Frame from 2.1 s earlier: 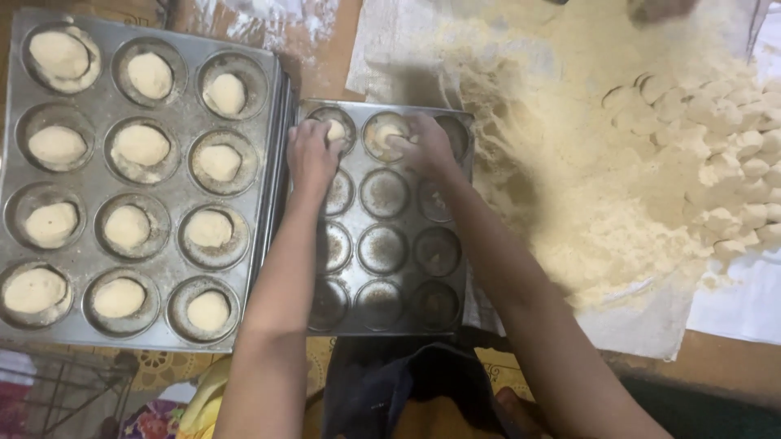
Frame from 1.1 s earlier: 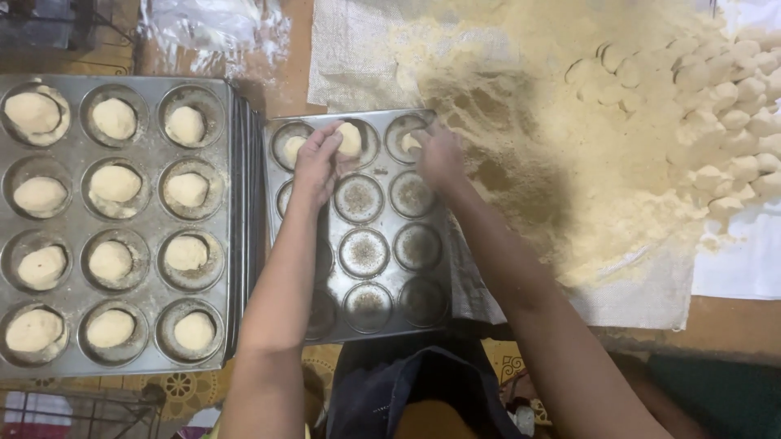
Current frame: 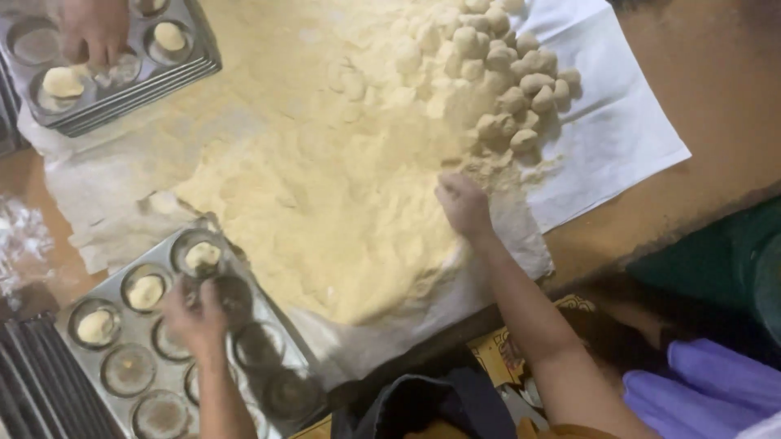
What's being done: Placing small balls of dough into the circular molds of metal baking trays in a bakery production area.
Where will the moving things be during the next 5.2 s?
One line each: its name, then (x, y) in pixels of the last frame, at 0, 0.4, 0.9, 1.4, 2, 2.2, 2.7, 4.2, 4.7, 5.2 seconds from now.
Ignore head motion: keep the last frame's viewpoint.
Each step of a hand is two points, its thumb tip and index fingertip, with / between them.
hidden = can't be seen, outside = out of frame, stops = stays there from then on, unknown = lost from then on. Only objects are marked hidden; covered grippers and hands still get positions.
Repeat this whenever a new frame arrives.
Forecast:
dough ball: hidden hidden (393, 101) (294, 246) (120, 369) (128, 364) (118, 377) stops
dough ball: hidden hidden (451, 65) (402, 180) (167, 347) (173, 342) (179, 340) (169, 345) stops
dough ball: hidden hidden hidden hidden hidden (209, 311) (224, 307) stops
left hand: (205, 281)/(182, 278) (394, 102)/(397, 72) (395, 103)/(383, 82) (298, 260)/(282, 233) (126, 374)/(103, 372) (139, 371)/(115, 363) (186, 351)/(175, 339) outside (343, 230)/(341, 212) (404, 122)/(403, 108)
right hand: (440, 188)/(439, 181) (448, 90)/(461, 83) (451, 68)/(451, 56) (402, 191)/(403, 171) (181, 350)/(171, 335) (208, 326)/(191, 310) (235, 317)/(222, 307) (340, 326)/(341, 315) (421, 146)/(430, 117) (491, 68)/(498, 49)

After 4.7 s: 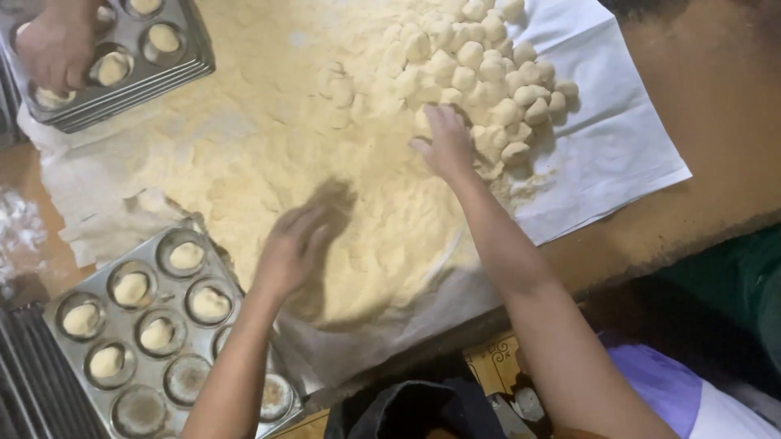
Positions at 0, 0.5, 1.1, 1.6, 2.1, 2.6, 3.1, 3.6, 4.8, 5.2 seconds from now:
dough ball: hidden hidden (317, 171) (311, 168) (307, 187) (316, 186) (328, 202) (315, 218) (133, 408) (134, 415)
dough ball: hidden hidden (340, 176) (334, 172) (332, 198) (343, 194) (356, 208) (368, 213) (172, 388) (190, 370)
left hand: (325, 229)/(325, 211) (397, 122)/(397, 108) (318, 176)/(308, 160) (312, 174)/(306, 152) (313, 200)/(307, 168) (319, 199)/(310, 171) (332, 209)/(323, 184) (316, 220)/(306, 199) (139, 419)/(122, 413) (197, 382)/(179, 367)
right hand: (415, 146)/(425, 118) (488, 70)/(497, 51) (457, 72)/(468, 63) (346, 199)/(346, 144) (345, 190)/(342, 183) (477, 287)/(473, 278) (385, 206)/(382, 200) (373, 217)/(371, 201) (172, 397)/(177, 380) (206, 381)/(201, 351)

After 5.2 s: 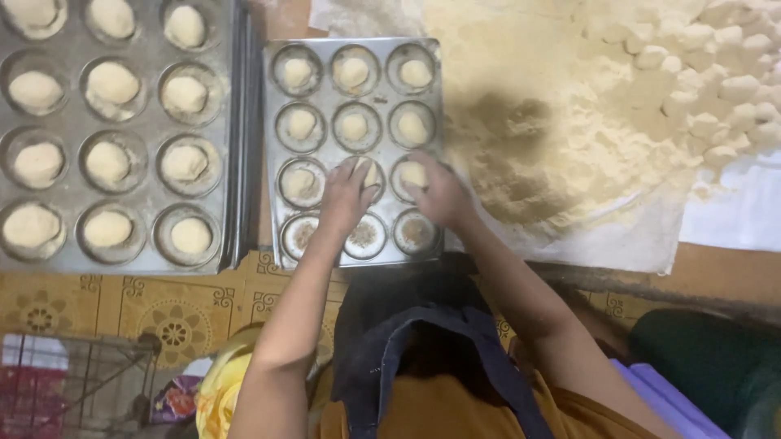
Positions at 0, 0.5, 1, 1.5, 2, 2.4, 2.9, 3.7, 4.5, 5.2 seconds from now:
metal twelve-cup baking tray: (358, 154) (358, 154) (358, 154) (358, 154) (358, 154) (358, 154) (358, 154) (358, 154) (373, 163) (106, 101)
dough ball: (297, 72) (297, 72) (297, 72) (297, 72) (297, 72) (297, 72) (297, 72) (297, 72) (301, 73) outside
dough ball: (353, 72) (353, 72) (353, 72) (353, 72) (353, 72) (353, 72) (353, 72) (353, 72) (362, 71) outside
dough ball: (415, 73) (415, 73) (415, 73) (415, 73) (415, 73) (415, 73) (415, 73) (415, 73) (430, 72) outside
dough ball: (300, 123) (300, 123) (300, 123) (300, 123) (300, 123) (300, 123) (300, 123) (300, 123) (305, 126) outside
dough ball: (353, 126) (353, 126) (353, 126) (353, 126) (353, 126) (353, 126) (353, 126) (353, 126) (364, 128) (82, 55)
dough ball: (412, 127) (412, 127) (412, 127) (412, 127) (412, 127) (412, 127) (412, 127) (412, 127) (434, 126) (182, 68)
dough ball: (299, 183) (299, 183) (299, 183) (299, 183) (299, 183) (299, 183) (299, 183) (299, 183) (309, 187) outside
dough ball: (367, 174) (359, 178) (355, 185) (355, 185) (355, 185) (355, 185) (355, 185) (355, 185) (371, 185) (75, 142)
dough ball: (414, 176) (412, 184) (412, 184) (412, 184) (412, 184) (412, 184) (412, 184) (412, 184) (437, 188) (171, 155)
dough ball: hidden hidden hidden (634, 12) (572, 62) (376, 184) (306, 243) (308, 244) (314, 249) outside
dough ball: hidden hidden (689, 36) (661, 24) (630, 67) (508, 126) (358, 243) (369, 238) (378, 251) (80, 227)
dough ball: hidden hidden hidden hidden hidden (513, 152) (382, 231) (414, 236) (441, 238) (169, 221)
left hand: (371, 187)/(365, 165) (358, 191)/(347, 170) (582, 98)/(584, 84) (619, 36)/(619, 14) (558, 63)/(557, 39) (382, 196)/(369, 167) (317, 251)/(307, 233) (373, 249)/(365, 230) (290, 211)/(288, 210) outside
right hand: (406, 185)/(409, 159) (490, 157)/(494, 144) (665, 41)/(673, 26) (640, 41)/(646, 23) (616, 68)/(626, 55) (501, 135)/(505, 113) (363, 247)/(364, 220) (417, 246)/(405, 225) (457, 168)/(460, 179) (217, 142)/(234, 149)

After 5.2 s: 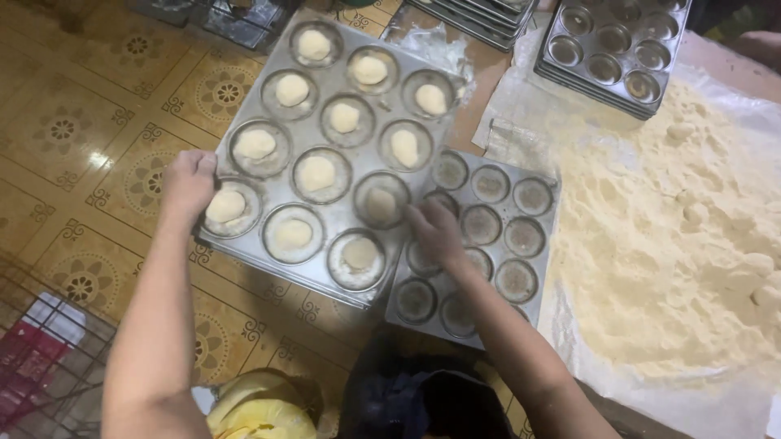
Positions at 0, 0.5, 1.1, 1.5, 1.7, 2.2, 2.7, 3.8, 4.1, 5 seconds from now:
metal twelve-cup baking tray: (332, 149) (296, 162) stops
dough ball: (314, 45) (306, 65) stops
dough ball: (370, 69) (361, 84) stops
dough ball: (431, 99) (413, 111) stops
dough ball: (292, 89) (285, 106) stops
dough ball: (405, 146) (389, 155) stops
dough ball: (379, 204) (364, 209) stops
dough ball: (359, 252) (342, 255) stops
dough ball: hidden hidden (705, 128) (705, 128) (706, 140) (709, 173) (602, 223) (449, 173) stops
dough ball: hidden hidden hidden (751, 257) (758, 258) hidden hidden (495, 180) (488, 188) (488, 184)
dough ball: hidden hidden hidden hidden hidden outside hidden (537, 190) (529, 200) (529, 200)
left hand: (218, 158)/(223, 163) (223, 171)/(196, 140) (567, 176)/(572, 160) (668, 168)/(673, 151) (653, 150)/(676, 123) (701, 170)/(701, 165) (596, 232)/(592, 210) (490, 188)/(487, 173) (489, 195)/(490, 180) (696, 204)/(694, 190)
right hand: (414, 205)/(416, 213) (438, 244)/(438, 240) (716, 279)/(710, 278) (735, 260)/(756, 259) (739, 256)/(765, 250) outside (711, 252)/(726, 239) (531, 194)/(538, 180) (561, 194)/(564, 185) outside

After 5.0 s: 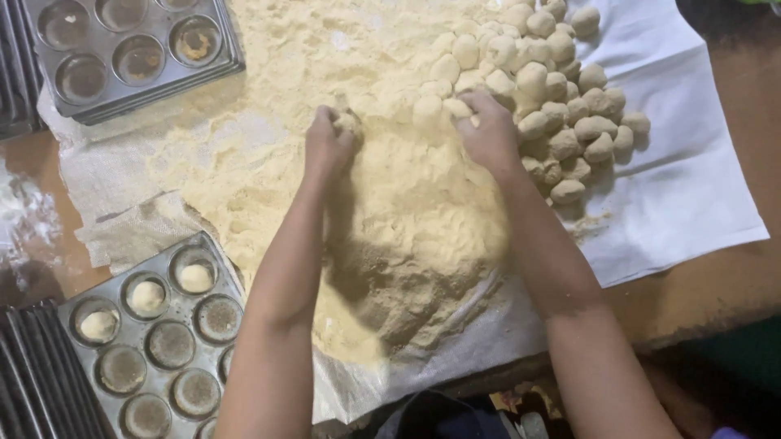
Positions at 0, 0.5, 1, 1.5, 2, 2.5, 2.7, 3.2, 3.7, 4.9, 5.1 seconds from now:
dough ball: (347, 124) (287, 201) (141, 377) (127, 365) (116, 376) stops
dough ball: (458, 110) (425, 153) (228, 325) (148, 361) (174, 347) (162, 350) stops
dough ball: hidden hidden hidden hidden hidden hidden hidden (413, 130) hidden hidden (338, 281)
dough ball: hidden hidden hidden hidden hidden (477, 176) (499, 170) (498, 183) (449, 218) (406, 250) (411, 227)
left hand: (349, 133)/(339, 115) (301, 219)/(282, 184) (148, 388)/(128, 372) (134, 376)/(116, 370) (185, 355)/(173, 348) (263, 281)/(257, 269) (405, 192)/(409, 177) (422, 141)/(416, 116) (435, 239)/(439, 200) (392, 266)/(397, 252) (353, 289)/(349, 272)
right hand: (458, 121)/(456, 97) (420, 161)/(420, 136) (234, 329)/(230, 311) (159, 356)/(159, 338) (211, 350)/(204, 321) (466, 187)/(472, 164) (501, 180)/(508, 163) (513, 175)/(500, 160) (460, 222)/(455, 206) (404, 263)/(405, 236) (407, 249)/(404, 236)

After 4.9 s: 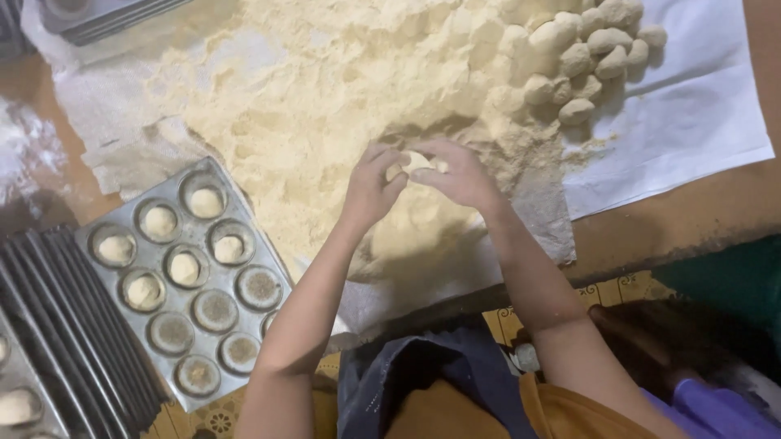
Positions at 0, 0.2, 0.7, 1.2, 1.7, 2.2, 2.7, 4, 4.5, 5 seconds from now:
dough ball: hidden (350, 192) (185, 340) (162, 333) stops
dough ball: (416, 163) (420, 143) (305, 231) (204, 309) stops
dough ball: hidden hidden hidden (225, 301) (246, 290) stops
dough ball: hidden hidden hidden hidden hidden hidden (393, 38) (195, 380) stops
dough ball: hidden hidden hidden hidden hidden (499, 55) (492, 47) (234, 366) (238, 345) (233, 352)
dough ball: hidden hidden hidden hidden hidden hidden (517, 5) (252, 335) (272, 337) (282, 333)
left hand: (403, 177)/(407, 163) (365, 198)/(361, 182) (195, 346)/(176, 332) (191, 325)/(176, 315) (205, 315)/(196, 304) (382, 111)/(386, 89) (393, 52)/(392, 36) (236, 377)/(225, 363) (252, 356)/(239, 344) (169, 371)/(169, 371)
right hand: (414, 173)/(416, 146) (417, 163)/(415, 150) (320, 222)/(313, 207) (218, 313)/(203, 287) (293, 250)/(288, 233) (499, 61)/(511, 51) (490, 42)/(489, 14) (243, 352)/(244, 330) (282, 353)/(283, 350) (274, 296)/(284, 277)

